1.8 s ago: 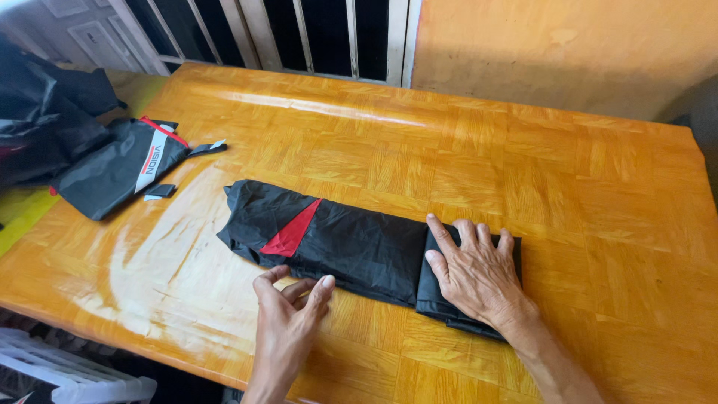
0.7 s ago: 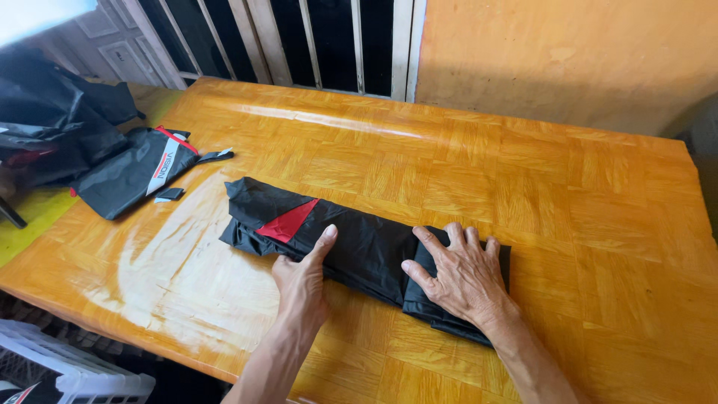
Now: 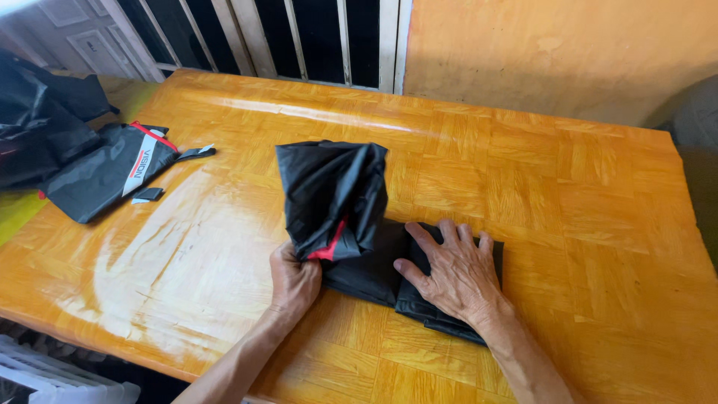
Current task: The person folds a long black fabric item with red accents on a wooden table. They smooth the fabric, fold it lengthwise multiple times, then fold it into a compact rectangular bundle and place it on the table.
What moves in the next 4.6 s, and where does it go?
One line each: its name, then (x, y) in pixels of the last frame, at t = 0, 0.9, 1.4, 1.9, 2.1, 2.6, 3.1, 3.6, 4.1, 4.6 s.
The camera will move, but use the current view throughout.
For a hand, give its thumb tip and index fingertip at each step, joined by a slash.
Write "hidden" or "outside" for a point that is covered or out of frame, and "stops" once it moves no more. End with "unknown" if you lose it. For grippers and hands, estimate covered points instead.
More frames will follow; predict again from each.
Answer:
black fabric garment with red accents: (370, 247) (391, 269) (398, 268) stops
left hand: (309, 252)/(320, 252) (372, 220)/(362, 241) (395, 264)/(405, 216) (396, 273)/(408, 224) (398, 282)/(411, 234) (396, 288)/(400, 261) (410, 269)/(413, 247) (412, 291)/(408, 255) (400, 344)/(409, 205) (422, 310)/(419, 218)
right hand: (398, 263)/(409, 228) (401, 268)/(418, 246) (410, 271)/(429, 258) (414, 264)/(417, 227) (412, 261)/(416, 214) (410, 262)/(417, 214) (419, 250)/(415, 212) (426, 242)/(415, 209) (421, 244)/(423, 210) (419, 248)/(423, 215)

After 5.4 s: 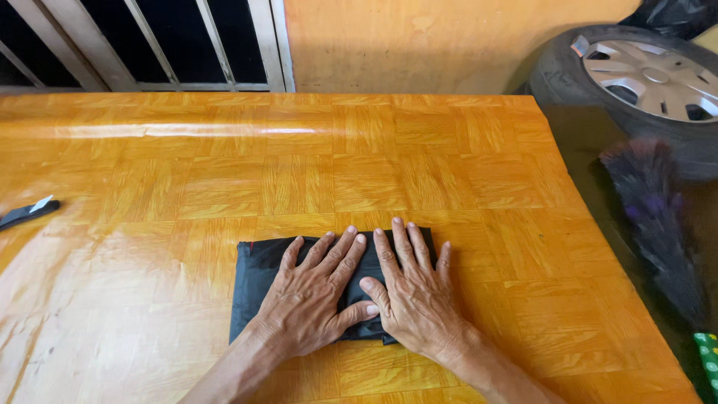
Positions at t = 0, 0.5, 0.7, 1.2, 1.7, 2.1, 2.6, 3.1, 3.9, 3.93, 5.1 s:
left hand: (377, 310)/(363, 240) (370, 299)/(366, 239) (352, 300)/(360, 238) (368, 311)/(359, 250) (361, 298)/(358, 247) (291, 262)/(230, 212) (341, 295)/(340, 257) (351, 296)/(349, 251) (358, 308)/(356, 244) (356, 313)/(355, 245) (356, 286)/(357, 238)
right hand: (363, 284)/(376, 233) (364, 284)/(373, 231) (360, 289)/(367, 236) (362, 291)/(370, 236) (357, 293)/(359, 246) (357, 296)/(356, 248) (359, 296)/(357, 246) (362, 297)/(357, 245) (361, 294)/(358, 242) (361, 294)/(358, 242) (359, 292)/(375, 233)

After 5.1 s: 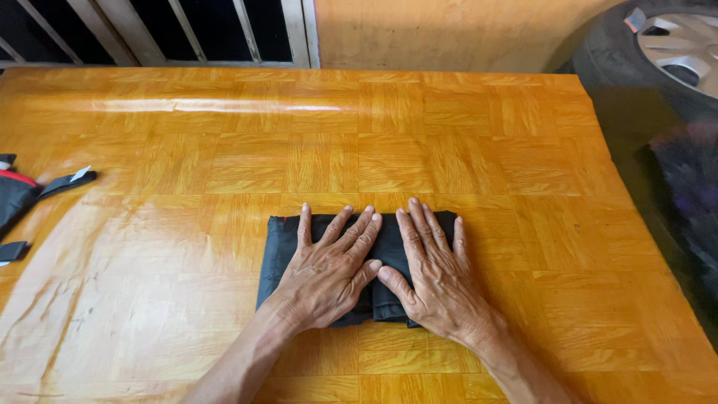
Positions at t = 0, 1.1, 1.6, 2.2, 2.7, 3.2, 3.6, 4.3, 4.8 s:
black fabric garment with red accents: (361, 269) (366, 265) (356, 257) (337, 261) (310, 256) (337, 256) (350, 243) (345, 248) (335, 247)
left hand: (378, 265)/(381, 218) (372, 266)/(372, 220) (355, 255)/(358, 224) (333, 248)/(278, 210) (252, 187)/(276, 195) (329, 273)/(282, 175) (351, 270)/(337, 217) (336, 263)/(317, 243) (317, 255)/(312, 232)
right hand: (380, 272)/(399, 213) (463, 239)/(427, 222) (366, 272)/(389, 252) (355, 278)/(386, 234) (359, 308)/(305, 247) (386, 254)/(376, 177) (360, 236)/(385, 199) (283, 271)/(293, 243) (280, 249)/(282, 246)

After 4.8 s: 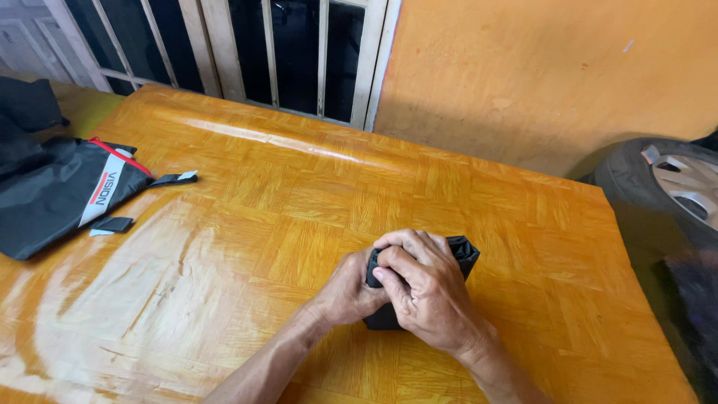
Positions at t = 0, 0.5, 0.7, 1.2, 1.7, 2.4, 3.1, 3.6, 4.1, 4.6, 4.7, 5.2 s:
black fabric garment with red accents: (413, 281) (419, 276) (405, 279) (428, 280) (427, 280) (421, 291) (412, 284) (405, 271) (399, 265) (376, 233) (377, 233) (370, 233)
left hand: (389, 286)/(385, 266) (382, 290)/(393, 268) (402, 286)/(404, 260) (421, 297)/(412, 262) (421, 296)/(413, 260) (405, 273)/(423, 242) (394, 258)/(401, 226) (379, 245)/(380, 218) (384, 246)/(372, 218) (343, 226)/(325, 215) (344, 226)/(324, 216) (338, 226)/(318, 217)
right hand: (379, 271)/(381, 268) (354, 232)/(377, 244) (385, 279)/(420, 248) (455, 285)/(491, 258) (445, 291)/(475, 255) (462, 224)/(459, 249) (453, 234)/(463, 262) (427, 253)/(410, 252) (438, 236)/(426, 248) (365, 296)/(380, 273) (364, 295)/(376, 277) (359, 301)/(370, 292)

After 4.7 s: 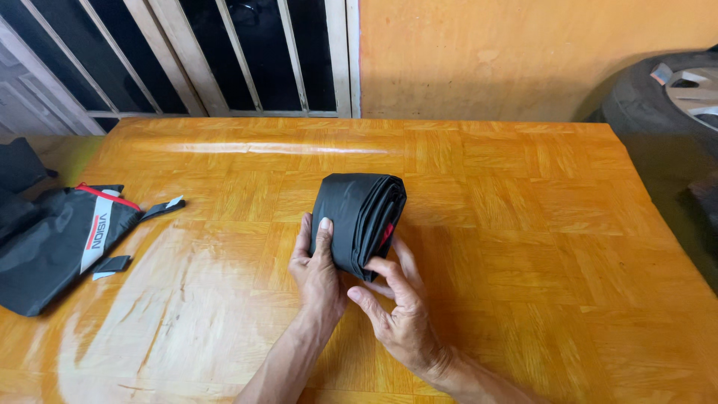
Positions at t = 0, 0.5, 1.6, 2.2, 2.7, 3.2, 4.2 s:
black fabric garment with red accents: (359, 224) (354, 225) (394, 217) (403, 263) (405, 268) (411, 272) (432, 258)
left hand: (325, 224)/(308, 216) (320, 225)/(303, 218) (399, 272)/(388, 223) (416, 277)/(355, 218) (398, 257)/(375, 244) (403, 233)/(360, 229) (403, 283)/(383, 255)
right hand: (352, 292)/(362, 272) (351, 298)/(362, 286) (398, 272)/(407, 223) (450, 235)/(439, 226) (452, 228)/(448, 241) (423, 208)/(432, 245) (472, 246)/(469, 226)

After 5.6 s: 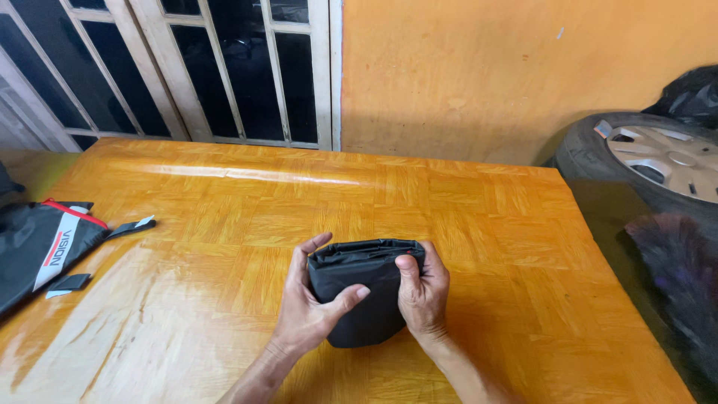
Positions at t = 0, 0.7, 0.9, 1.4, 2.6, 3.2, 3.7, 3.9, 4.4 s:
black fabric garment with red accents: (365, 291) (348, 289) (350, 283) (364, 289) (380, 293) (369, 299) (370, 297) (368, 304) (368, 303)
left hand: (366, 293)/(328, 237) (316, 258)/(351, 259) (363, 296)/(353, 274) (356, 299)/(355, 257) (361, 303)/(362, 272) (339, 267)/(321, 225) (343, 270)/(341, 237) (345, 272)/(344, 242) (374, 283)/(363, 248)
right hand: (404, 255)/(403, 260) (363, 295)/(358, 267) (363, 292)/(351, 270) (336, 310)/(367, 271) (341, 303)/(365, 283) (398, 244)/(421, 214) (379, 246)/(412, 232) (359, 267)/(379, 234) (362, 265)/(379, 242)

